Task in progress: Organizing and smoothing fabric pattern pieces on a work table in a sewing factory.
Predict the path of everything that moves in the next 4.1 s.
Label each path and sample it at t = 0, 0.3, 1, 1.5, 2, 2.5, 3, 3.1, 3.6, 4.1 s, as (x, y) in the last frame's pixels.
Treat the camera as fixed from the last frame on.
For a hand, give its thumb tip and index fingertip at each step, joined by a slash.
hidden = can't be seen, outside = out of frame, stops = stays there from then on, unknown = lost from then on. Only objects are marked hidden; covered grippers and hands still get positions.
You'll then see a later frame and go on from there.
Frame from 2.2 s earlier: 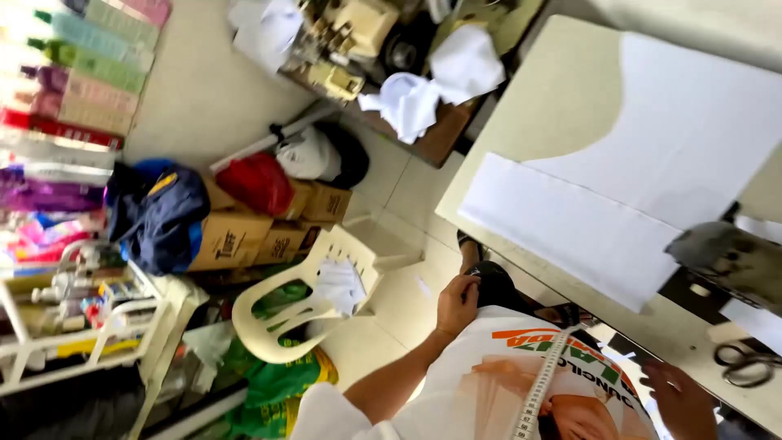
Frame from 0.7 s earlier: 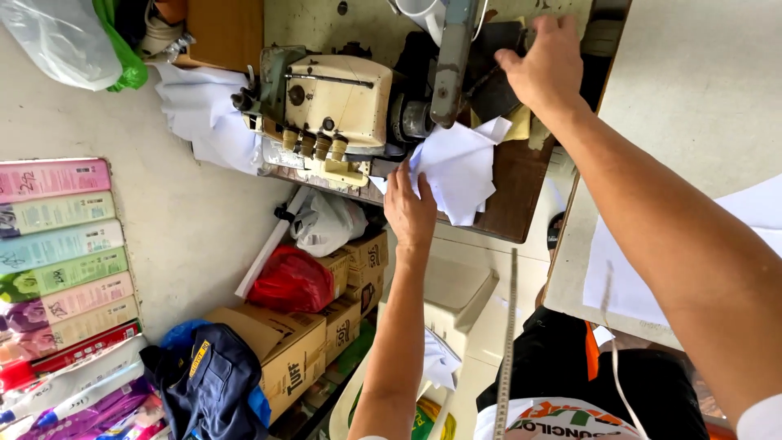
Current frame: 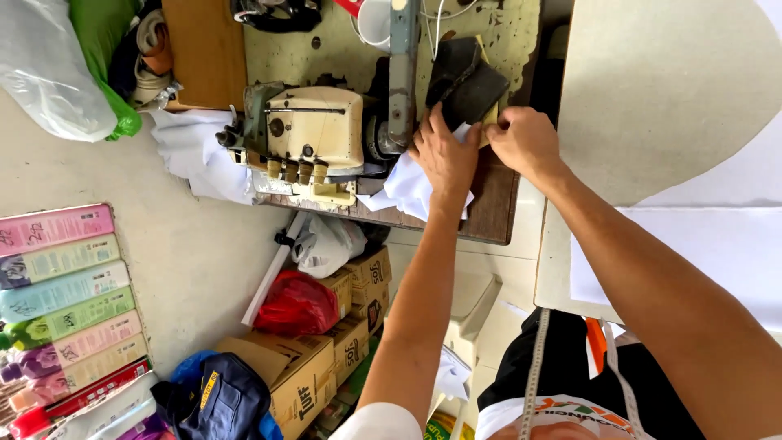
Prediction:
yellow paper pattern: (494, 112) (522, 132) outside outside outside outside outside outside outside outside
bunch of white fabric scraps: (422, 183) (425, 178) (419, 147) stops
left hand: (478, 129)/(438, 107) (468, 112)/(438, 93) outside outside outside (628, 383)/(567, 363) (734, 387)/(705, 383) (704, 369)/(707, 389) (732, 403)/(723, 395) (642, 418)/(685, 380)
right hand: (489, 130)/(496, 134) (551, 167)/(561, 180) outside outside outside outside outside outside outside outside

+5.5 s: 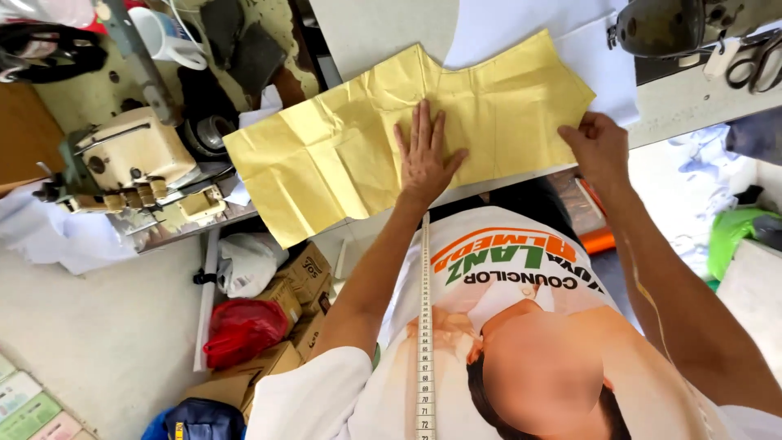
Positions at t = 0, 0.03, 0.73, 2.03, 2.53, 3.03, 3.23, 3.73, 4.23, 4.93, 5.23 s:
yellow paper pattern: (403, 134) (403, 134) (404, 138) (418, 153) (400, 144) (403, 173) (404, 182) (421, 168) (432, 187) (444, 177) (446, 182)
large white fabric piece: (544, 24) (544, 24) (544, 24) outside (551, 7) (537, 28) (535, 30) outside (490, 20) (474, 12) (479, 2)
left hand: (468, 151)/(442, 113) (468, 151)/(443, 112) (460, 82)/(462, 65) outside outside (501, 89)/(495, 89) (508, 89)/(503, 87) outside (478, 84)/(474, 80) (474, 26)/(467, 17) (449, 34)/(451, 24)
right hand: (559, 129)/(569, 126) (558, 132)/(567, 131) (561, 149)/(568, 146) (584, 160)/(576, 157) (560, 169)/(556, 167) (582, 166)/(580, 165) (581, 156)/(578, 156) (554, 178)/(549, 176) (577, 176)/(568, 175) (560, 173)/(555, 161) (535, 159)/(534, 146)

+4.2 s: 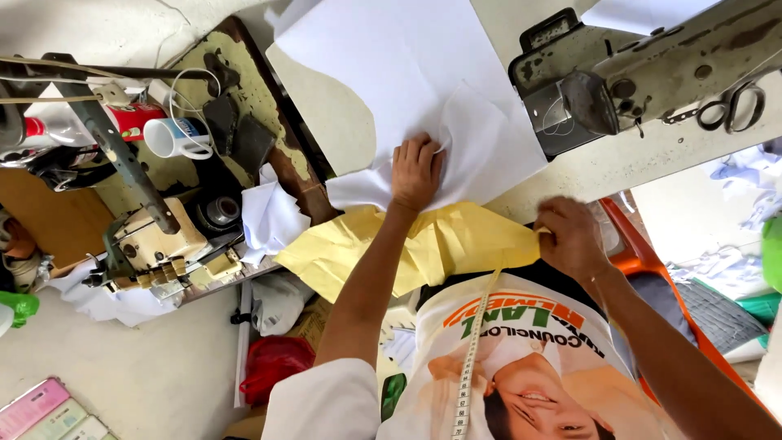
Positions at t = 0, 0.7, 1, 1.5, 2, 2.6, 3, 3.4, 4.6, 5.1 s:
yellow paper pattern: (409, 247) (416, 241) (421, 242) (424, 242) (416, 243) (418, 239) (417, 223) (407, 168) (376, 173) (384, 174)
large white fabric piece: (428, 110) (415, 102) (409, 105) (405, 99) (399, 98) (381, 113) (396, 83) stops
left hand: (440, 151)/(436, 147) (428, 102)/(422, 94) (406, 112)/(405, 104) (418, 77)/(432, 35) (346, 104)/(322, 97) (424, 213)/(393, 169) (422, 178)/(421, 173) (440, 91)/(423, 87) (288, 180)/(284, 166) (483, 199)/(465, 162)
right hand: (549, 229)/(539, 229) (527, 230)/(520, 220) (506, 215)/(502, 204) (506, 213)/(504, 210) (511, 214)/(510, 208) (510, 207)/(508, 196) (504, 203)/(506, 186) (505, 204)/(508, 183) (496, 179)/(491, 159) (532, 202)/(529, 179)

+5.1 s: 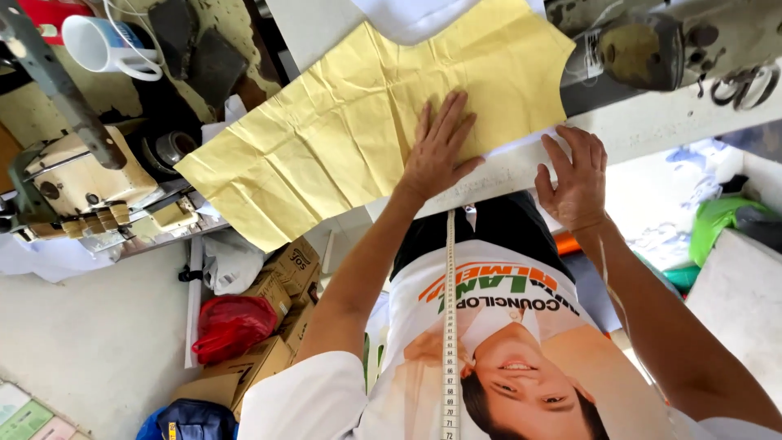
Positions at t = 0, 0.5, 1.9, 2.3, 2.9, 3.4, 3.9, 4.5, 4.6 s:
yellow paper pattern: (385, 120) (384, 119) (363, 121) (363, 120) (369, 119) (356, 120) (394, 144) (403, 160) (344, 220)
large white fabric piece: (422, 15) (422, 15) (422, 15) (422, 15) (422, 15) (422, 15) (422, 15) (411, 24) (405, 28)
left hand: (490, 158)/(478, 115) (459, 160)/(454, 161) (407, 105)/(395, 77) (429, 84)/(409, 43) (416, 78)/(410, 76) (415, 79)/(416, 73) (390, 175)/(400, 163) (414, 139)/(420, 133) (469, 200)/(452, 140)
right hand: (541, 166)/(543, 140) (543, 167)/(543, 144) (473, 139)/(479, 99) (471, 138)/(477, 95) (475, 136)/(481, 100) (444, 128)/(444, 85) (435, 127)/(432, 90) (438, 122)/(434, 84) (440, 116)/(435, 81)

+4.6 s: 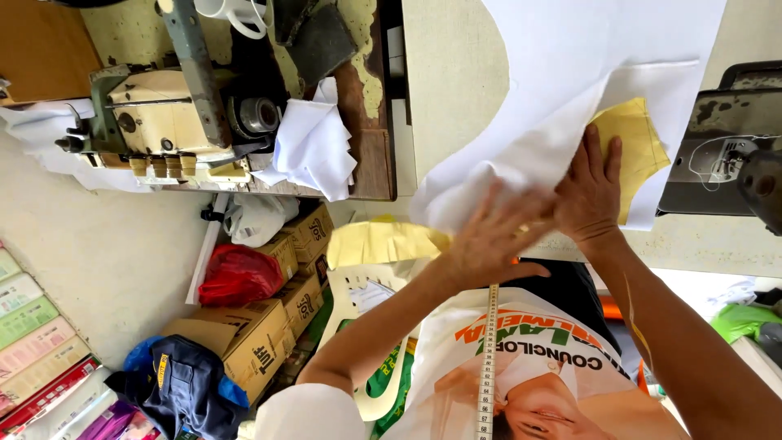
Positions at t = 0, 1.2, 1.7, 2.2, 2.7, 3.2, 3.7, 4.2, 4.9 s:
yellow paper pattern: (409, 241) (458, 165) (315, 234) (371, 239) (386, 231) (387, 224) (386, 231) (393, 243) (389, 242)
large white fabric piece: (568, 98) (617, 78) (549, 140) (542, 141) (541, 149) (542, 146) (544, 145) (546, 157) (542, 157)
left hand: (554, 276)/(564, 217) (565, 115)/(565, 115) (364, 236)/(351, 230) (423, 186)/(420, 189) (428, 190)/(420, 194) (429, 192)/(420, 195) (431, 199)/(423, 201) (439, 209)/(425, 208) (423, 209)/(423, 209)
right hand: (543, 173)/(553, 139) (644, 227)/(669, 217) (643, 219)/(645, 218) (642, 212)/(645, 218) (641, 222)/(655, 227) (650, 224)/(654, 232) (646, 226)/(651, 238) (644, 244)/(653, 250) (640, 248)/(643, 250)

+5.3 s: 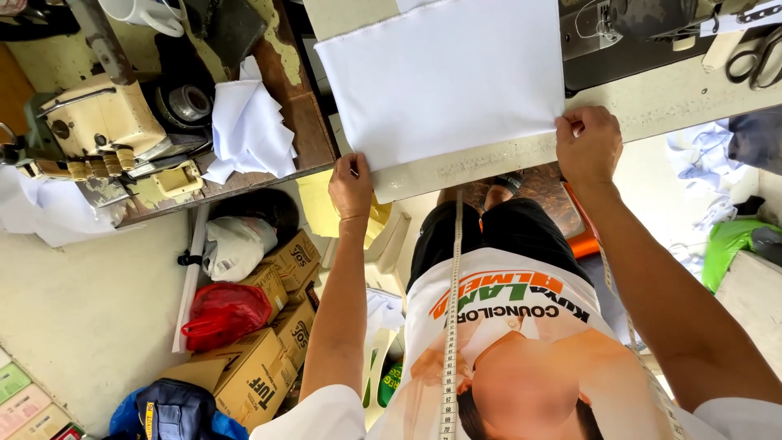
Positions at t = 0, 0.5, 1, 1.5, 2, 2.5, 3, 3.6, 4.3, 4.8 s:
yellow paper pattern: (330, 205) (322, 206) (328, 226) (327, 210) (376, 221) (383, 234) (388, 225) (386, 217) (339, 183) (328, 164)
large white fabric piece: (446, 73) (446, 71) (448, 79) (450, 81) (448, 84) (449, 80) (447, 77) (447, 80) (437, 41) (436, 36)
dark flat pattern weight: (237, 31) (237, 31) (237, 31) (237, 31) (237, 31) (237, 31) (237, 31) (237, 31) (237, 31) (259, 46)
left hand: (362, 156)/(358, 160) (363, 164)/(360, 168) (358, 158)/(357, 161) (359, 173)/(360, 178) (355, 182)/(358, 184) (356, 168)/(358, 169) (358, 170)/(357, 175) (354, 176)/(357, 183) (379, 159)/(365, 149) (374, 157)/(360, 148)
right hand: (562, 121)/(568, 123) (564, 132)/(570, 135) (569, 127)/(572, 131) (567, 127)/(571, 128) (565, 129)/(568, 131) (565, 127)/(570, 127) (562, 131)/(565, 132) (561, 134)/(563, 133) (312, 73)/(295, 47) (277, 75)/(267, 22)

